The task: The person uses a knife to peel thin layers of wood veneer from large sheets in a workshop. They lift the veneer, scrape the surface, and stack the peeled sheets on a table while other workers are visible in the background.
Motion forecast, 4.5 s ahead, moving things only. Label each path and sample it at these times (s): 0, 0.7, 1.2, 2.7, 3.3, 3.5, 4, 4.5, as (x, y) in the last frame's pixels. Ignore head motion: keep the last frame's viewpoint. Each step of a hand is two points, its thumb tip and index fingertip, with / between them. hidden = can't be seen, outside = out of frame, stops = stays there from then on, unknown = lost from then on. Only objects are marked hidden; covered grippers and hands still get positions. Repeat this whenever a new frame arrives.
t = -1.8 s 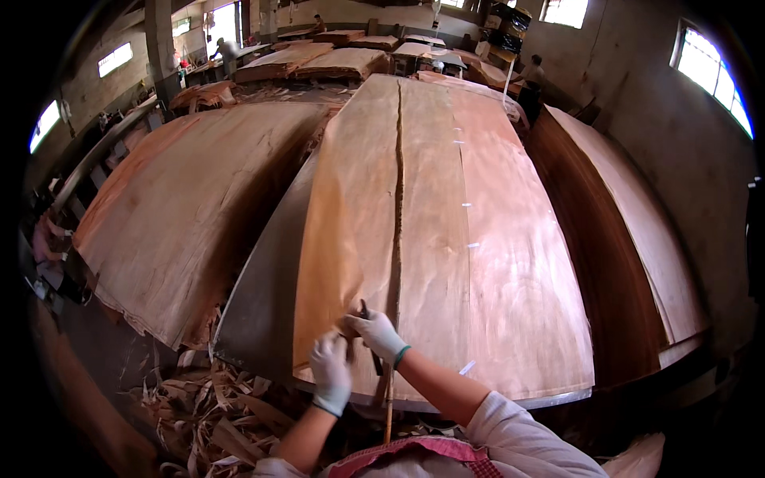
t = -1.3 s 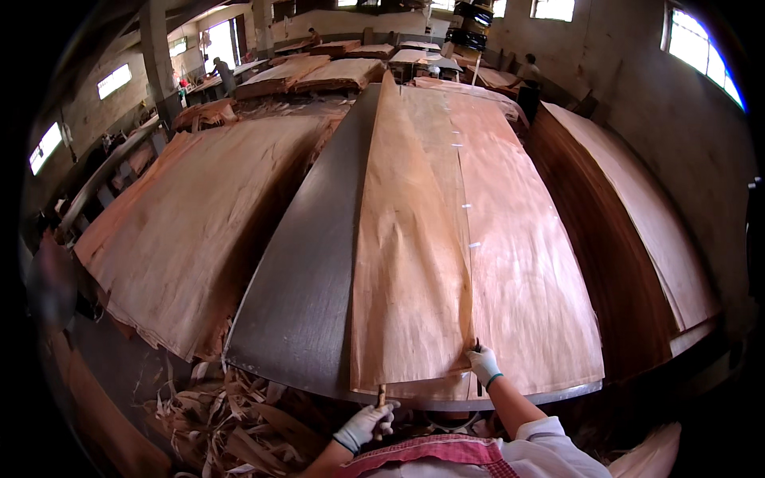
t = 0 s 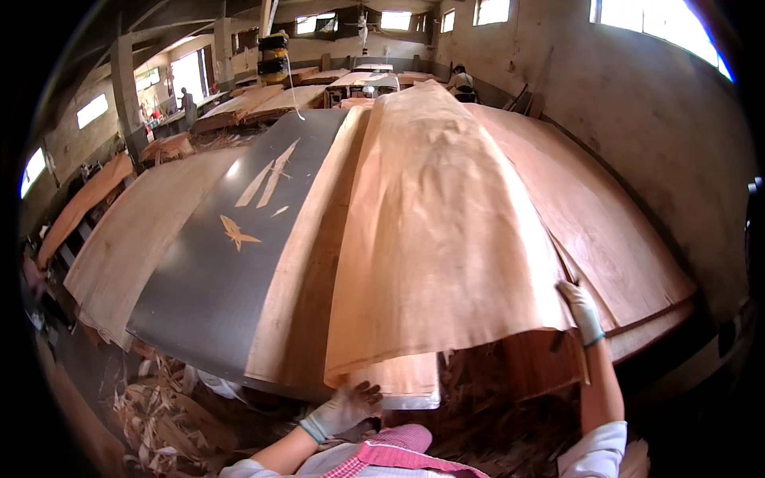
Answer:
wide pinkish taped veneer sheet: (436, 221) (540, 206) (572, 224) (602, 230) (588, 257) (592, 259) (605, 261) (611, 238)
long bamboo stick: (564, 265) (659, 246) (668, 249) hidden hidden hidden hidden hidden
small dark knife: (562, 329) (669, 285) (679, 270) (678, 277) (673, 287) (673, 288) (672, 291) (682, 310)
left hand: (344, 384)/(371, 385) (468, 303)/(470, 297) (545, 283)/(541, 284) (591, 317)/(584, 314) (585, 335)/(584, 338) (588, 332)/(588, 338) (583, 338)/(583, 344) (617, 327)/(610, 323)
right hand: (561, 284)/(555, 286) (665, 264)/(662, 268) (674, 271)/(675, 274) (678, 278)/(680, 276) (672, 288)/(673, 286) (672, 288)/(672, 286) (671, 293)/(673, 292) (681, 312)/(681, 312)

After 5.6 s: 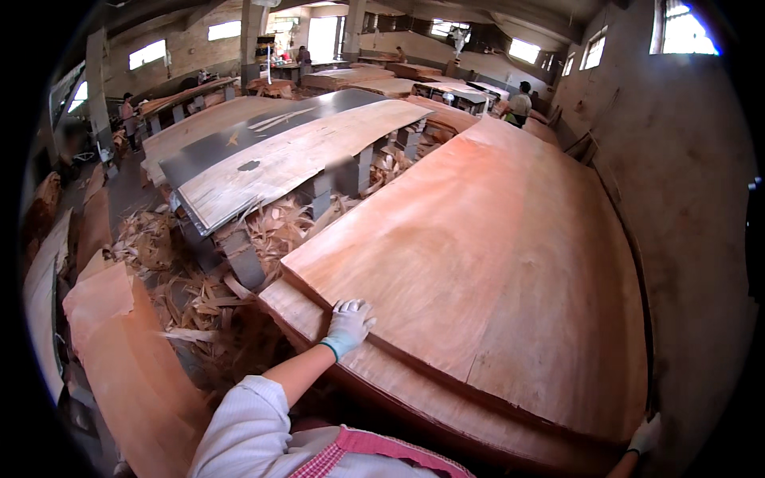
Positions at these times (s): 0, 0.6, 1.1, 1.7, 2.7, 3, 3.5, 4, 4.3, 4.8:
wide pinkish taped veneer sheet: (508, 245) (483, 212) stops
long bamboo stick: (646, 299) (536, 248) (309, 200) (297, 173) (260, 181) (241, 160) (213, 145) (218, 135) (247, 148) (247, 148)
small dark knife: hidden (540, 368) (270, 307) (296, 201) (239, 200) (227, 181) (235, 244) (203, 216) (206, 215) hidden
pale veneer sheet with a hole: (299, 146) (299, 146) (299, 146) (299, 146) (299, 146) (299, 146) (299, 146) (299, 146) (299, 146) (283, 166)
left hand: (375, 322)/(370, 306) (293, 282)/(295, 271) (251, 286)/(256, 296) (175, 261)/(176, 263) (160, 230)/(161, 233) (160, 224)/(161, 228) (160, 202)/(158, 205) (163, 199)/(161, 198) (184, 213)/(190, 199) (192, 213)/(197, 207)
right hand: (651, 418)/(660, 416) (527, 366)/(529, 374) (270, 270)/(271, 280) (297, 195)/(295, 200) (235, 197)/(239, 206) (227, 177)/(226, 182) (231, 240)/(239, 245) (194, 224)/(204, 214) (196, 224)/(206, 213) (191, 211)/(199, 200)

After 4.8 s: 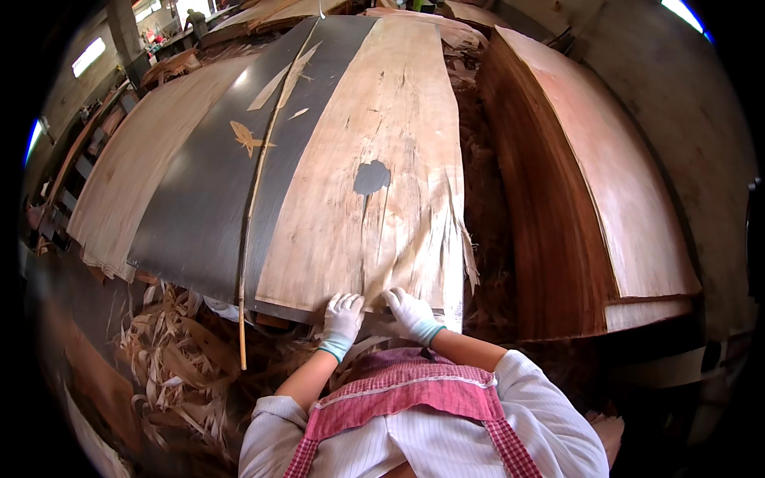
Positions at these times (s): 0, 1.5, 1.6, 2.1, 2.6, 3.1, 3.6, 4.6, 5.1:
small dark knife: hidden (535, 245) (532, 239) (493, 156) (453, 99) (433, 78) (399, 65) (428, 84) (387, 63)
pale veneer sheet with a hole: (382, 149) (369, 142) (362, 140) (352, 146) (362, 118) (369, 131) (368, 114) (365, 131) (345, 168)
left hand: (363, 313)/(362, 299) (454, 208)/(446, 202) (448, 210)/(443, 208) (365, 200)/(357, 206) (412, 144)/(395, 136) (422, 128)/(419, 133) (336, 130)/(330, 134) (374, 96)/(354, 99) (383, 157)/(375, 157)
right hand: (385, 318)/(386, 292) (533, 240)/(529, 245) (530, 233)/(526, 239) (486, 150)/(484, 155) (440, 92)/(441, 97) (420, 71)/(424, 73) (387, 57)/(385, 67) (432, 87)/(424, 84) (390, 62)/(388, 62)

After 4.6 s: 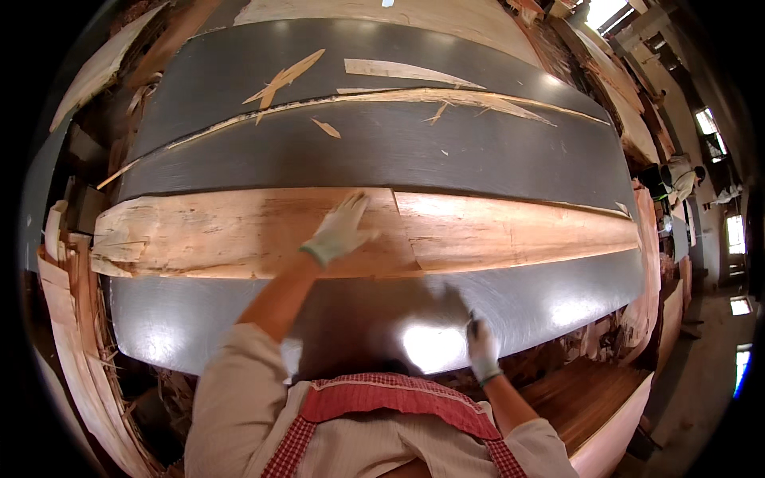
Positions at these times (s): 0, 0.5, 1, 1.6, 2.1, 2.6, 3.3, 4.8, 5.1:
small dark knife: (472, 323) (514, 238) (535, 206) (573, 136) hidden hidden (191, 456) (86, 317) (111, 317)
pale veneer sheet with a hole: (382, 233) (324, 217) (315, 172) (249, 140) (295, 71) (339, 124) (97, 184) (89, 320) (107, 311)
left hand: (371, 234)/(362, 200) (234, 274)/(234, 262) (235, 242)/(242, 244) (184, 229)/(192, 228) (152, 205)/(167, 156) unknown
right hand: (465, 331)/(473, 316) (515, 241)/(518, 239) (582, 194)/(592, 180) (576, 150)/(582, 137) unknown

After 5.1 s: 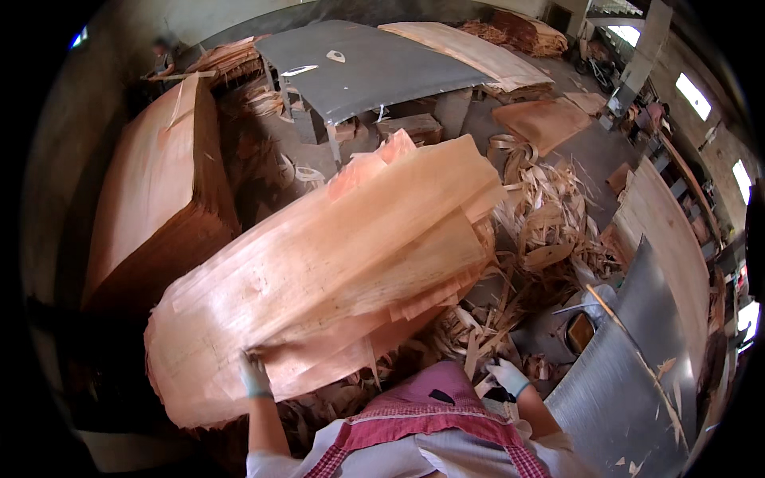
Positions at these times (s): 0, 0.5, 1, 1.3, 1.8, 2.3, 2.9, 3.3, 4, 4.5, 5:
long bamboo stick: (646, 364) (646, 364) (662, 334) (661, 267) (661, 228) (662, 202) (637, 215) (642, 231) (615, 186) (638, 223) (637, 222)
small dark knife: (490, 375) (561, 312) (579, 301) (609, 231) (628, 210) (639, 196) (615, 220) (619, 226) (645, 197) (628, 205) (635, 196)
pale veneer sheet with a hole: (335, 257) (372, 214) (372, 214) hidden hidden hidden hidden hidden hidden hidden hidden
cracked tan veneer sheet with a hole: (663, 245) (663, 245) (663, 245) (663, 245) (663, 245) (663, 245) (663, 245) (644, 243) (655, 225) (649, 229) (650, 221)
left hand: (241, 356)/(246, 354) (415, 196)/(416, 188) (436, 151)/(432, 145) (576, 153)/(575, 150) (609, 186)/(606, 186) (617, 164)/(615, 164) (606, 174)/(604, 175) (606, 171)/(604, 172) (616, 187)/(613, 185) stops
right hand: (484, 362)/(482, 366) (560, 304)/(552, 309) (590, 294)/(584, 293) (615, 231)/(610, 228) (632, 229)/(629, 226) (637, 192)/(636, 193) (615, 217)/(612, 219) (620, 225)/(618, 227) (645, 197)/(644, 199) (629, 205)/(627, 207) (635, 195)/(635, 198)

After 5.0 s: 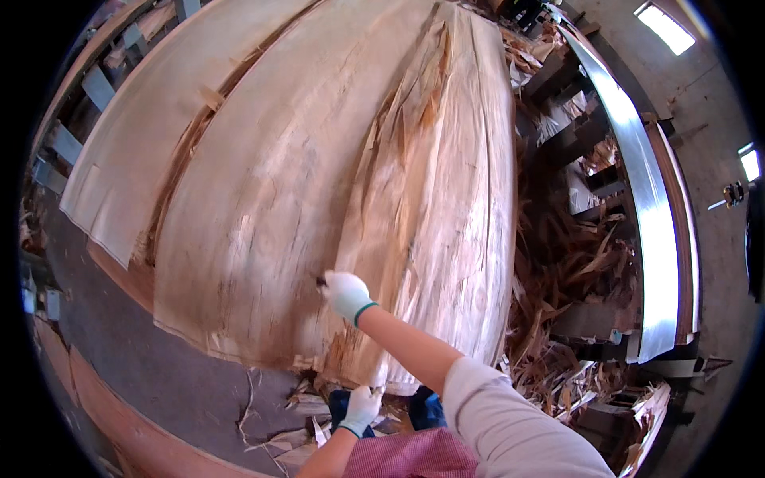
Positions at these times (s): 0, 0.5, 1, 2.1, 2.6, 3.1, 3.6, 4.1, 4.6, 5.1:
small dark knife: (322, 282) (389, 327) (270, 307) (583, 376) (664, 405) (666, 368) (665, 344) (663, 328) (659, 324) (658, 319)
cracked tan veneer sheet with a hole: (394, 197) (351, 239) (307, 220) (434, 163) (599, 268) (646, 247) (643, 239) (639, 255) (648, 236) (647, 228)
left hand: (376, 387)/(369, 398) (321, 381)/(314, 380) (300, 368)/(293, 365) (273, 440)/(282, 430) (458, 444)/(453, 430) (593, 360)/(587, 355) (624, 327)/(619, 323) (630, 337)/(625, 333) (628, 330)/(624, 328) (623, 323)/(617, 321)
right hand: (327, 289)/(328, 281) (374, 329)/(386, 328) (268, 312)/(276, 308) (568, 383)/(565, 375) (658, 405)/(656, 404) (682, 353)/(681, 349) (676, 323)/(675, 324) (660, 326)/(660, 327) (657, 325)/(656, 325) (658, 320)/(657, 319)

